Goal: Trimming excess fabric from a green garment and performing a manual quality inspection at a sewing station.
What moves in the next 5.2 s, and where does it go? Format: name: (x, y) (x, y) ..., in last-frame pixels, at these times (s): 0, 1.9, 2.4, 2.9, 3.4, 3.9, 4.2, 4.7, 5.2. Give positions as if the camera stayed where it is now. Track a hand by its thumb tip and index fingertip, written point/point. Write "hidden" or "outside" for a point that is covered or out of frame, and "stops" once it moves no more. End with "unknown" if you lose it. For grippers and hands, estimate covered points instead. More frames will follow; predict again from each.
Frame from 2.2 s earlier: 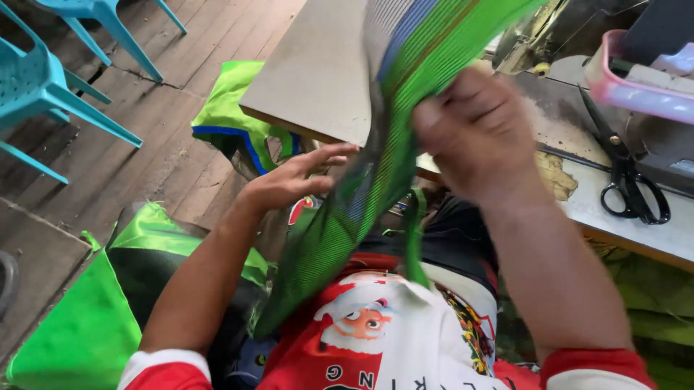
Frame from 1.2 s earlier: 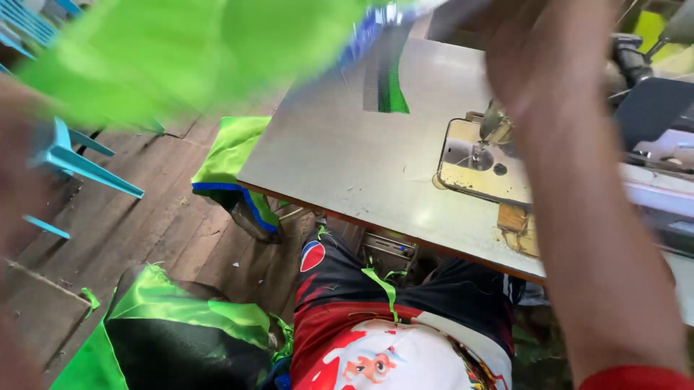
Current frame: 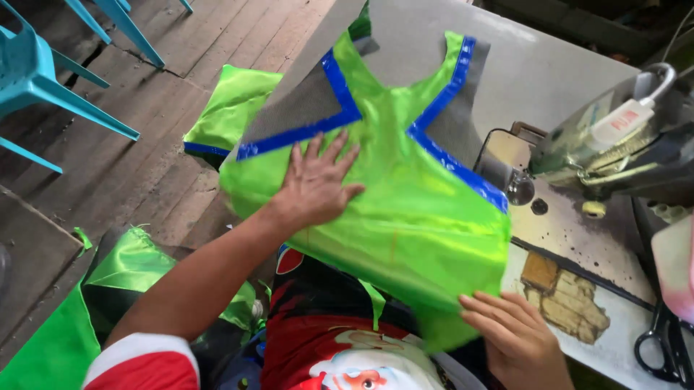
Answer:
green vest panel with blue trim: (380, 184) (391, 164) (401, 165) (393, 181) (373, 179) (361, 171) (365, 167) (359, 177) (305, 184)
left hand: (361, 176)/(357, 138) (348, 171)/(348, 131) (336, 196)/(341, 158) (228, 185)/(214, 160) (224, 185)/(225, 182) (216, 172)/(215, 172) (224, 161)/(216, 153) (360, 164)/(357, 127) (396, 222)/(406, 180)
right hand: (489, 324)/(460, 309) (462, 301)/(421, 293) unknown

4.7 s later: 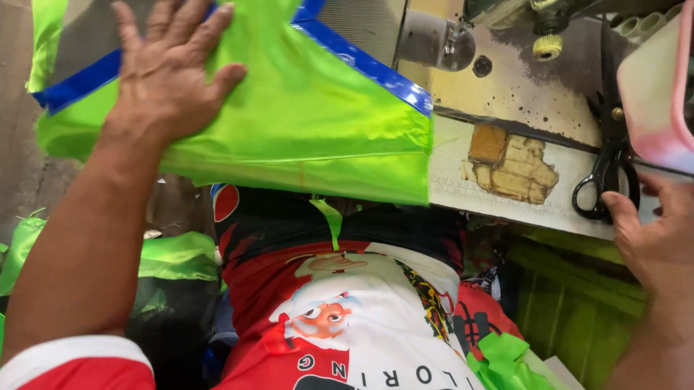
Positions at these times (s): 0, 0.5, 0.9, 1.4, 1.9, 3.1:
green vest panel with blue trim: (255, 81) (181, 109) (181, 87) (188, 62) (189, 47) (175, 44)
black scissors: (611, 146) (599, 167) (463, 262) (421, 221) (406, 213) (378, 169)
left hand: (245, 62)/(227, 4) (317, 131)/(314, 71) (346, 137)/(340, 67) stops
right hand: (609, 194)/(636, 176) (611, 206)/(612, 201) (531, 353)/(499, 357) (436, 318)/(439, 288) (417, 308)/(422, 299) (386, 267)/(392, 263)

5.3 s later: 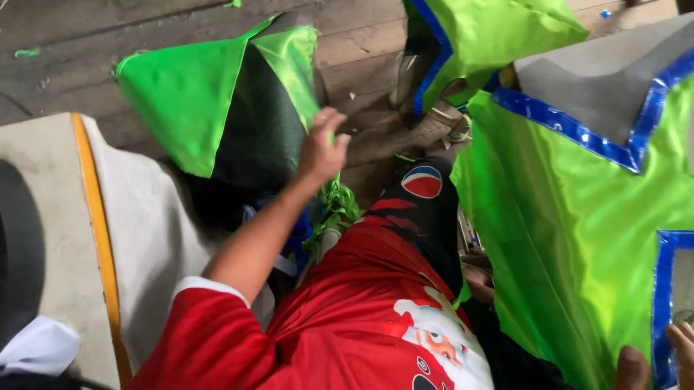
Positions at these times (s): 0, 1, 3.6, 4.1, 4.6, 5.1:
green vest panel with blue trim: hidden (579, 208) hidden (521, 211) (566, 25) outside
black mesh panel with green satin hem: (239, 114) (239, 116) (231, 95) (244, 84) stops
left hand: (345, 138)/(345, 119) (168, 145)/(167, 154) (223, 140)/(194, 121) (371, 188)/(382, 174) (208, 57)/(201, 27) outside

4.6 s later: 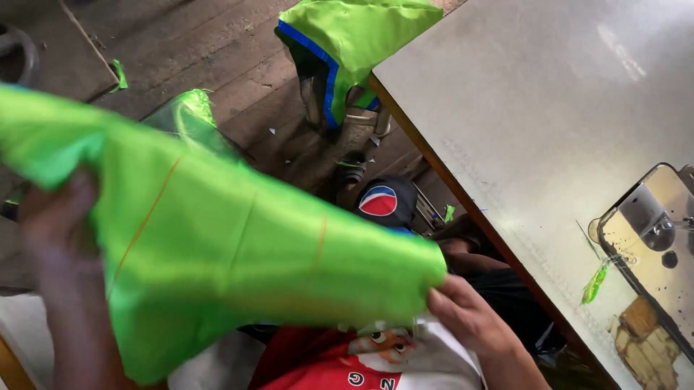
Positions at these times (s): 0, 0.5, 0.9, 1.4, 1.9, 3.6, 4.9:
green vest panel with blue trim: (228, 238) outside outside (376, 6) (586, 41) stops
black mesh panel with green satin hem: (179, 125) (179, 125) (179, 125) (179, 125) (179, 125) (541, 139) (453, 90)
left hand: (89, 181)/(71, 153) (268, 14)/(261, 14) (359, 33)/(345, 33) (331, 29)/(306, 10) (268, 172)/(260, 152) (588, 311)/(602, 257) outside
right hand: (430, 297)/(398, 279) (510, 203)/(508, 194) (503, 190)/(500, 186) (502, 192)/(501, 188) (500, 201)/(500, 196) outside/(611, 280) (585, 227)/(569, 192)

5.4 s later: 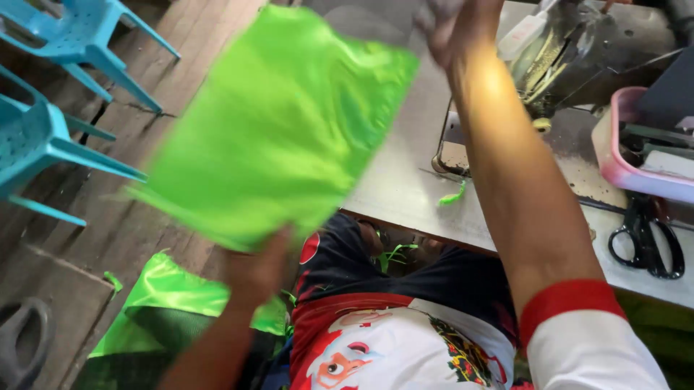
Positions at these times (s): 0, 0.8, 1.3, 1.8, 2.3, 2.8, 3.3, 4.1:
black mesh panel with green satin hem: (298, 119) (325, 136) (322, 131) (339, 143) (351, 160) (336, 161) (341, 157) (362, 167)
left hand: (223, 240)/(277, 223) (376, 213)/(376, 199) (390, 201)/(396, 190) (402, 285)/(426, 271) (265, 123)/(246, 102) (234, 128)/(220, 113) (244, 122)/(227, 101) (265, 122)/(263, 103)

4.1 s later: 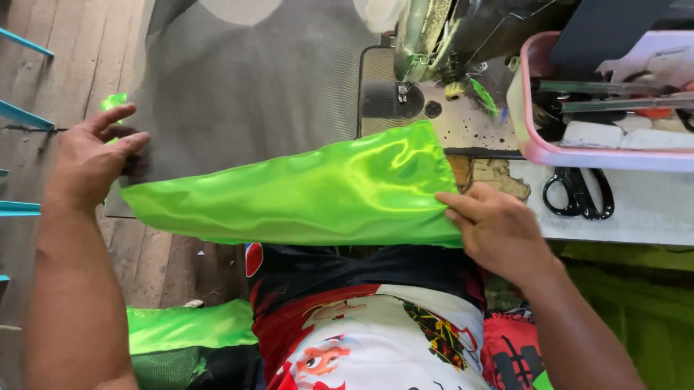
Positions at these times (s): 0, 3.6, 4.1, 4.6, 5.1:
black mesh panel with green satin hem: (293, 152) hidden (384, 205) (353, 199) (284, 167)
green satin piece: hidden outside outside outside (331, 333)
right hand: (453, 215)/(439, 197) outside outside unknown

